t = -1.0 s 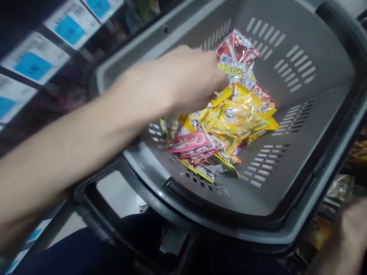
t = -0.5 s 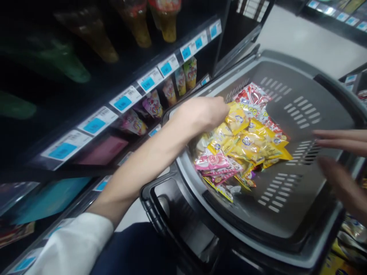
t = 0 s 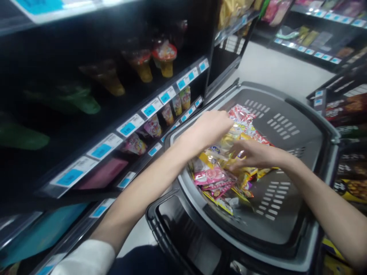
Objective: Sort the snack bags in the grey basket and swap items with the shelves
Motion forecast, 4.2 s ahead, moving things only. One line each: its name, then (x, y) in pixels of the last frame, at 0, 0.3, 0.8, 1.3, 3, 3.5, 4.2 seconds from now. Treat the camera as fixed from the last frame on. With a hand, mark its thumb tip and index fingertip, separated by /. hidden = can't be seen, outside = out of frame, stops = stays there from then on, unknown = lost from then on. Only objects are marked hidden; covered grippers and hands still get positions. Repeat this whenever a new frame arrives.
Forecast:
pale yellow and white snack bag: (220, 145) (237, 115) (256, 120) (252, 137) (256, 124) (269, 108) (277, 119)
left hand: (221, 124)/(225, 130) (222, 103)/(228, 95) (235, 133)/(239, 110) (232, 150)/(247, 116) (237, 136)/(260, 115) (262, 105)/(237, 122) (269, 138)/(229, 158)
right hand: (226, 167)/(228, 156) (251, 121)/(254, 117) (276, 99)/(275, 102) (263, 111)/(262, 111) (275, 108)/(269, 107) (295, 91)/(284, 106) (302, 88)/(291, 103)

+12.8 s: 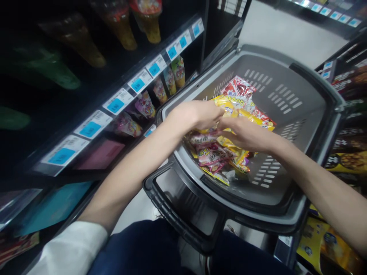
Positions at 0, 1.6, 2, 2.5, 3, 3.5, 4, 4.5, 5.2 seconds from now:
pink QQ gummy candy bag: (204, 138) (244, 104) (243, 104) (243, 104) (242, 104) (244, 99) (261, 76) (259, 82) (252, 99)

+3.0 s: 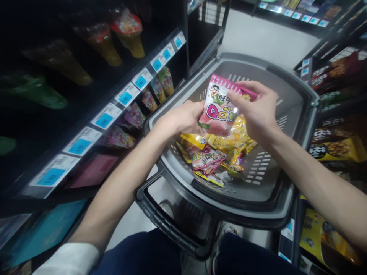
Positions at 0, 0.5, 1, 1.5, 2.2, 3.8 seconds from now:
pink QQ gummy candy bag: (224, 108) (225, 103) (234, 83) (233, 88) (231, 102) (231, 102)
left hand: (203, 134)/(212, 114) (207, 126)/(218, 86) (212, 110)/(230, 76) (208, 105)/(214, 80) (206, 126)/(209, 105) (207, 120)/(221, 89)
right hand: (225, 91)/(231, 86) (233, 89)/(239, 83) (248, 70)/(240, 76) (243, 74)/(247, 89) (238, 74)/(239, 89) (241, 85)/(242, 90)

